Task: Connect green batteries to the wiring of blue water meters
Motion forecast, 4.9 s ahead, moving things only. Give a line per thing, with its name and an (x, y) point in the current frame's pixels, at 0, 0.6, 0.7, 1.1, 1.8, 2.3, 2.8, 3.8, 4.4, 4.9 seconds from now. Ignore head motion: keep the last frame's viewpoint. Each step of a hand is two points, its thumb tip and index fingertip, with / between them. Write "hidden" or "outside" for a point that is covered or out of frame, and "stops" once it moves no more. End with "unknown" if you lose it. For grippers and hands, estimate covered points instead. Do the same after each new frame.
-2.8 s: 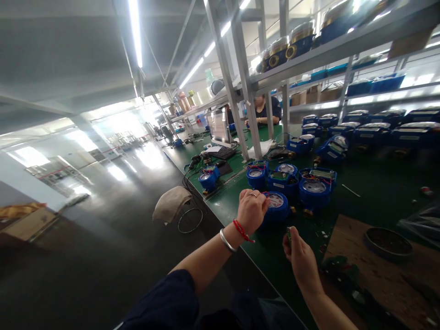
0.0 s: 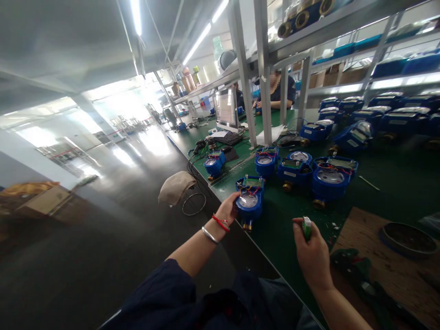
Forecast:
blue water meter: (250, 201) (234, 169) (235, 169) (235, 167) stops
blue water meter: (266, 162) (266, 162) (266, 162) (266, 162) (266, 162) (266, 162) (259, 161) (254, 166) stops
blue water meter: (296, 169) (296, 169) (296, 169) (296, 169) (296, 169) (296, 169) (296, 169) (297, 168) (288, 190) (287, 194)
green lighter with white tip: (307, 228) (301, 226) (301, 228) (302, 227) (300, 225) (299, 226) (300, 226) (298, 226) (318, 227) (318, 225)
left hand: (241, 192)/(245, 195) (227, 161)/(231, 165) (226, 163)/(228, 165) (239, 177)/(230, 165) (236, 173)/(229, 161) (264, 170)/(254, 156) (265, 171)/(257, 159) (291, 161)/(290, 165) (285, 190)/(284, 192) (276, 181)/(278, 174)
right hand: (296, 225)/(295, 223) (291, 224)/(289, 224) (290, 224)/(289, 224) (290, 223)/(289, 225) (290, 223)/(288, 224) (290, 223)/(288, 224) (291, 223)/(289, 224) (291, 224)/(287, 224) (309, 222)/(312, 215) (311, 221)/(315, 213)

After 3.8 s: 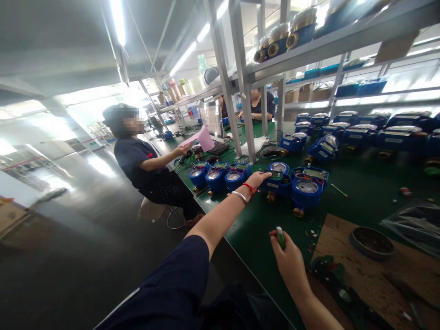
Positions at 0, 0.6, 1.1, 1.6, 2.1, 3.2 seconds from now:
blue water meter: (278, 179) (269, 201) (268, 205) (268, 211) (260, 184) (258, 183)
green lighter with white tip: (280, 237) (296, 236) stops
left hand: (272, 173)/(271, 176) (267, 202)/(267, 203) (259, 193)/(260, 186) (262, 232)/(259, 202) (265, 194)/(252, 178) (305, 184)/(302, 186)
right hand: (274, 236)/(271, 236) (289, 234)/(292, 226) (291, 233)/(295, 223) (290, 233)/(293, 226) (287, 233)/(288, 227) (288, 231)/(285, 229)

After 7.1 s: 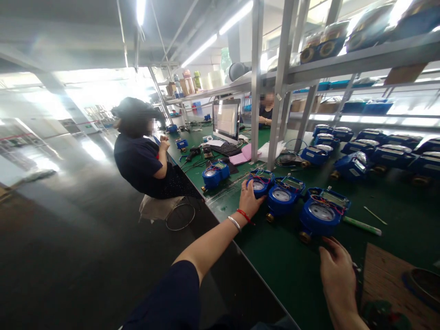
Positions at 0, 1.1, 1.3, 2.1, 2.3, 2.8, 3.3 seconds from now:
blue water meter: (259, 183) (229, 183) stops
blue water meter: (284, 196) (284, 196) (286, 193) (249, 193) stops
blue water meter: (322, 213) (322, 213) (322, 213) (322, 213) (322, 213) (326, 209) (292, 212)
left hand: (266, 198)/(254, 180) (239, 199)/(231, 182) (285, 214)/(275, 190) (247, 207)/(243, 188) (254, 210)/(248, 190) (334, 230)/(319, 199) (295, 228)/(284, 202)
right hand: (324, 247)/(324, 240) (321, 248)/(315, 241) stops

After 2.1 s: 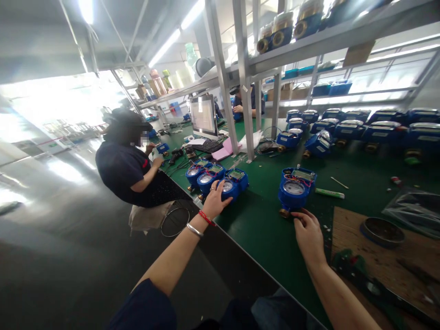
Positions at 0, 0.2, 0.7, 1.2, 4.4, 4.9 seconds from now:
blue water meter: (296, 189) (296, 189) (298, 185) (271, 194) (254, 195) (254, 195)
left hand: (231, 197)/(225, 181) (236, 198)/(229, 181) (305, 201)/(290, 178) (273, 207)/(262, 186) (299, 257)/(303, 251) (295, 260)/(304, 255)

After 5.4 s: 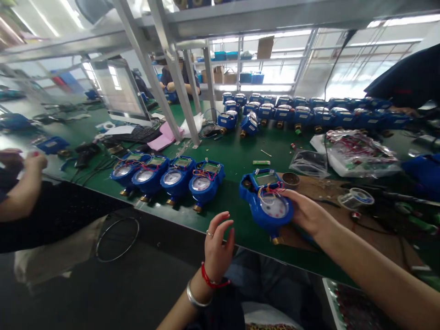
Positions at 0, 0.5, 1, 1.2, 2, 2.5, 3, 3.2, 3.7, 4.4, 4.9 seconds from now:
blue water meter: (267, 202) (252, 206) stops
small dark cutting pliers: (312, 202) (312, 202) (312, 202) (312, 202) (316, 194) (304, 195) (292, 196) (292, 196) (310, 200) (310, 204) (310, 209)
left hand: (231, 231)/(234, 223) (250, 217)/(252, 212) (263, 214)/(267, 215) (262, 209)/(264, 210) (248, 200)/(249, 201) (263, 205)/(263, 205) stops
right hand: (271, 193)/(267, 193) (258, 198)/(252, 201) (299, 201)/(300, 191) (307, 206)/(315, 195) (314, 197)/(315, 194) (365, 185)/(331, 175) (313, 200)/(309, 195) (294, 208)/(288, 205) (316, 202)/(311, 202) unknown

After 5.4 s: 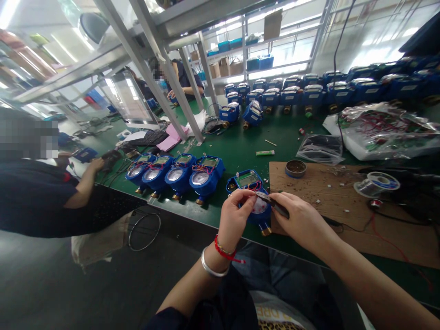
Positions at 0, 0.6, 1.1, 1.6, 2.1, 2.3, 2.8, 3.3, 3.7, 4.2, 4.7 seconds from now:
small dark cutting pliers: (274, 204) (271, 204) (270, 204) (279, 196) (288, 188) (272, 190) (266, 192) (268, 192) (268, 190) (275, 195) (273, 195)

